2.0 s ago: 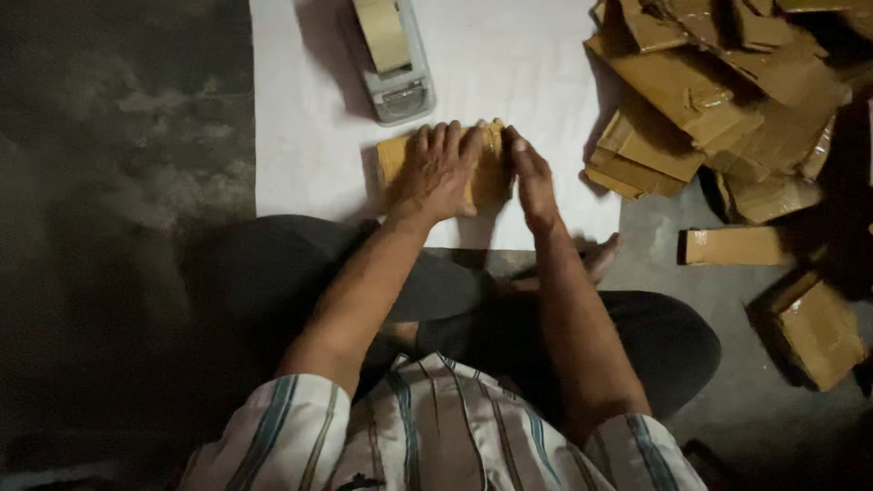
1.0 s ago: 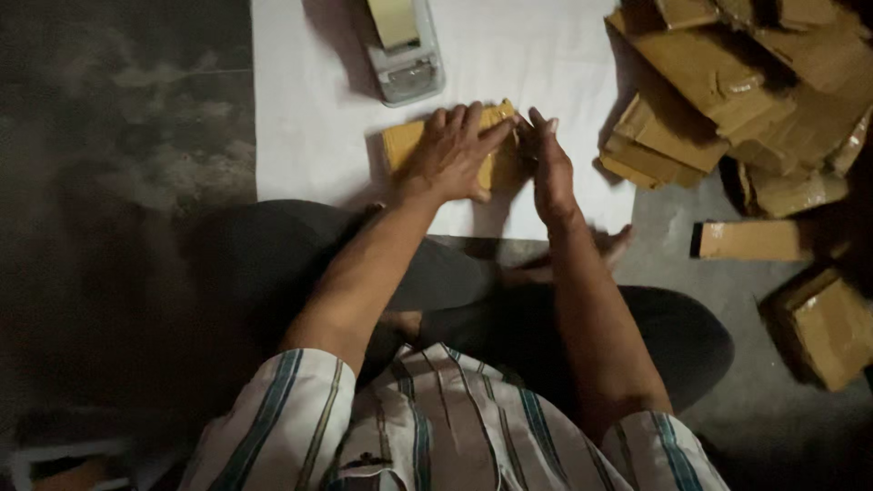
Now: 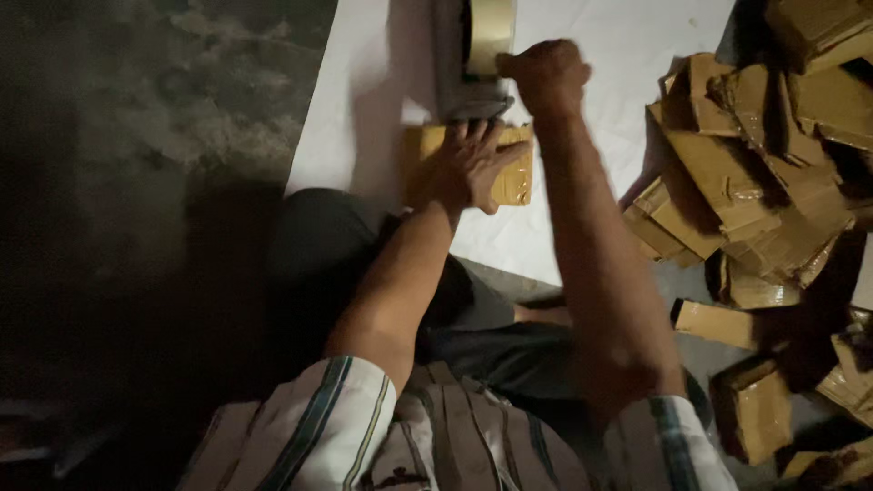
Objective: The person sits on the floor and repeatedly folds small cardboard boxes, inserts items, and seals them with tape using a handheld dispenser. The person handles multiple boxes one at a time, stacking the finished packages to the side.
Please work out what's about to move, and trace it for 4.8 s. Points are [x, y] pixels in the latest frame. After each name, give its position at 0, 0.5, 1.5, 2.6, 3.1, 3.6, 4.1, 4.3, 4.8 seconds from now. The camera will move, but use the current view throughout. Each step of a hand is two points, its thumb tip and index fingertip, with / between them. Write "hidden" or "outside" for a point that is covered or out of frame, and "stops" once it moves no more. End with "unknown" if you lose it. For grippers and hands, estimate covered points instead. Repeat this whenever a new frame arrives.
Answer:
small taped brown cardboard box: [468, 165] [466, 168] [478, 197] [489, 191] stops
left hand: [485, 207]/[524, 140] [490, 210]/[512, 148] [508, 238]/[521, 175] [513, 210]/[547, 154] [511, 240]/[546, 142] [507, 239]/[550, 149] [504, 239]/[547, 173] [502, 237]/[545, 165] [502, 210]/[550, 148]
right hand: [495, 59]/[514, 72] [507, 133]/[509, 133] [486, 126]/[496, 136] [564, 189]/[587, 167] [557, 203]/[597, 148] [537, 198]/[571, 135] [547, 182]/[592, 141] [581, 196]/[637, 170] [543, 202]/[557, 177]

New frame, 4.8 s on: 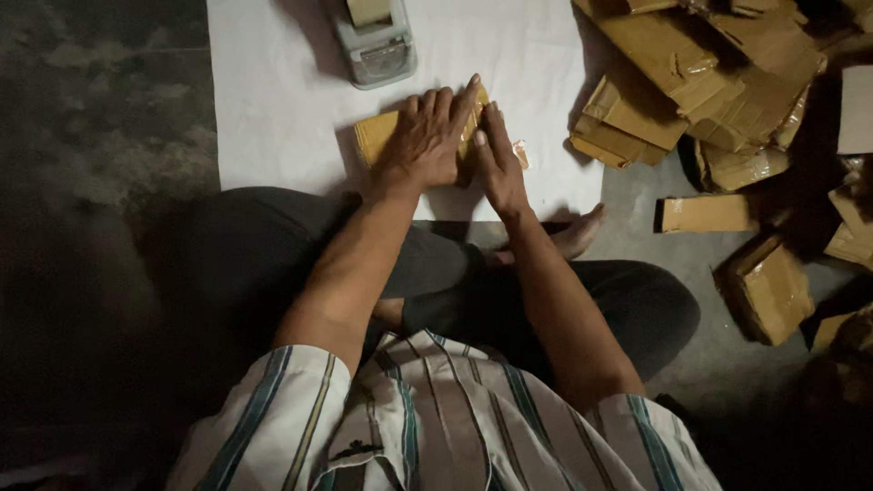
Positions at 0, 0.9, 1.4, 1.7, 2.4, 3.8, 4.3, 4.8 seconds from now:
small taped brown cardboard box: [424, 142] [436, 134] [429, 148] [425, 148] [445, 154] [475, 150] [465, 86] hidden
left hand: [443, 156]/[469, 77] [470, 181]/[480, 63] [479, 178]/[472, 67] [473, 173]/[476, 71] [494, 185]/[504, 70] [477, 107]/[445, 73] [424, 56]/[417, 47] [466, 113]/[469, 124]
right hand: [478, 136]/[491, 107] [469, 153]/[508, 96] [476, 153]/[491, 97] [471, 147]/[490, 100] [487, 138]/[509, 85] [514, 108]/[530, 79] [504, 144]/[502, 143] outside

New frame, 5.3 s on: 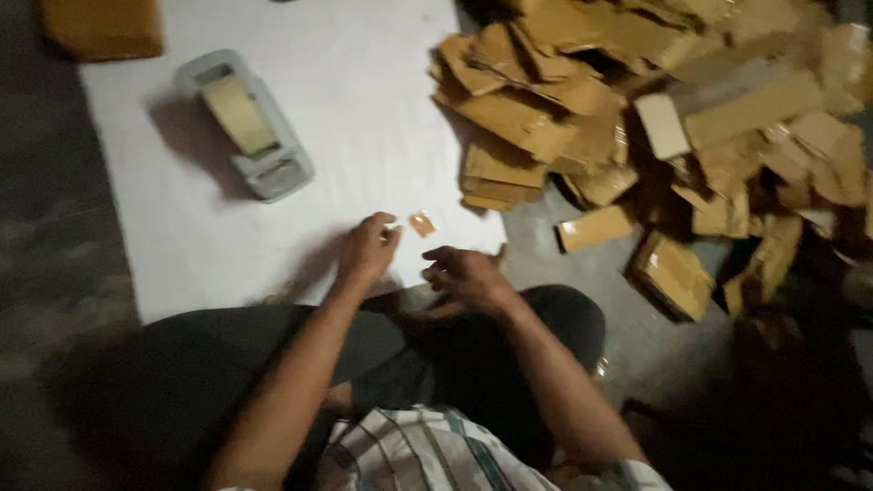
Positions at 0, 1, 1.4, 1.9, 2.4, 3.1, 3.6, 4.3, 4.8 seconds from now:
worn brown cardboard box with rounded corners and flaps: [671, 277] [671, 277] [671, 277] [671, 277] [671, 277] [671, 277] [671, 277] [693, 281] [660, 272]
left hand: [403, 230]/[394, 219] [396, 249]/[396, 233] [400, 251]/[399, 234] [401, 250]/[400, 235] [401, 258]/[400, 243] [405, 258]/[400, 246] [405, 261]/[404, 247] [406, 260]/[404, 254] [405, 266]/[403, 259]
right hand: [429, 280]/[430, 259] [446, 230]/[454, 215] [442, 230]/[450, 214] [443, 231]/[450, 219] [443, 234]/[449, 219] [459, 221]/[465, 205] [517, 205]/[513, 197] [640, 250]/[670, 231] [651, 264]/[675, 218]

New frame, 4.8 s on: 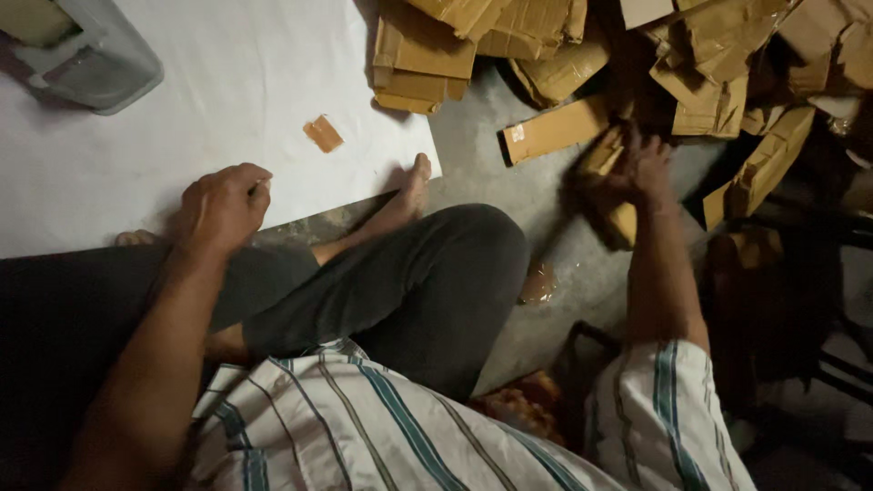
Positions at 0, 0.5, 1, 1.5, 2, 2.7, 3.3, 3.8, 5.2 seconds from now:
worn brown cardboard box with rounded corners and flaps: [617, 184] [498, 71] [192, 76] [127, 44] [183, 74] [223, 127] [228, 124] [276, 141] [288, 169]
left hand: [265, 185]/[265, 176] [254, 165]/[248, 139] [108, 121]/[127, 108] [103, 113]/[96, 79] [143, 130]/[134, 98] [158, 133]/[118, 97] [194, 74]/[188, 56] [199, 75]/[209, 60] [229, 166]/[224, 160]
right hand: [602, 175]/[635, 116] [559, 43]/outside [216, 89]/[217, 57] [166, 90]/[162, 32] [235, 91]/[244, 74] [300, 67]/[271, 29] [235, 166]/[270, 151] [264, 119]/[240, 88] [296, 231]/[283, 213]

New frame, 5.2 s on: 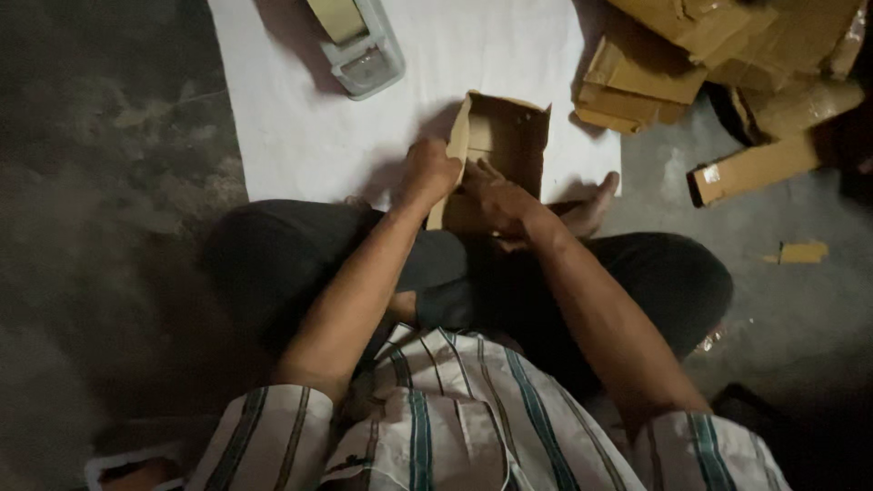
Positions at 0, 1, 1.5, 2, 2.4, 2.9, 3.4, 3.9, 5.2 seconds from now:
worn brown cardboard box with rounded corners and flaps: [491, 166] [490, 166] [500, 155] [492, 141] [487, 148] [502, 140] [486, 145] [481, 137] [482, 110]
left hand: [452, 158]/[446, 152] [448, 137]/[448, 133] [452, 138]/[454, 135] [441, 115]/[445, 118] [445, 116]/[447, 106] [495, 148]/[502, 148] [521, 118]/[522, 125] [504, 98]/[494, 103] [469, 163]/[430, 99]
right hand: [487, 224]/[477, 206] [472, 201]/[459, 168] [472, 174]/[456, 135] [474, 156]/[449, 123] [455, 195]/[444, 184] [538, 147]/[560, 127] [519, 156]/[524, 142] [521, 142]/[517, 135] [496, 143]/[518, 105]

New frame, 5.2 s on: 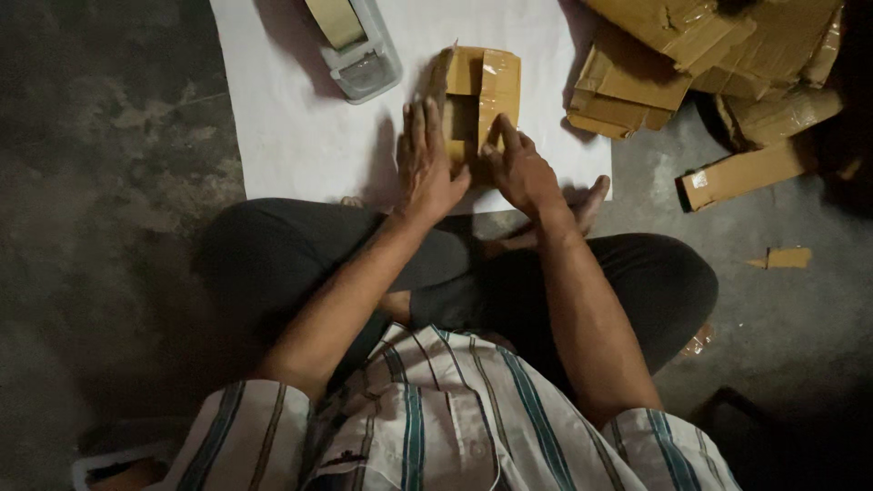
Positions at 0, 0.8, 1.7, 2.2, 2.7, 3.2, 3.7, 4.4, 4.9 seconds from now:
worn brown cardboard box with rounded corners and flaps: [476, 117] [471, 113] [475, 123] [454, 142] [473, 130] [478, 137] [471, 148] [480, 167] [464, 158]
left hand: [463, 169]/[425, 105] [482, 139]/[415, 82] [477, 129]/[435, 89] [459, 191]/[433, 83] [445, 192]/[456, 95] [475, 129]/[461, 77] [472, 155]/[456, 104] [480, 163]/[468, 115] [464, 200]/[472, 105]
right hand: [490, 149]/[512, 112] [486, 147]/[505, 138] [480, 146]/[491, 156] [484, 148]/[533, 99] [486, 156]/[518, 101] [500, 141]/[532, 89] [494, 143]/[518, 93] [497, 166]/[514, 104] [480, 197]/[484, 100]

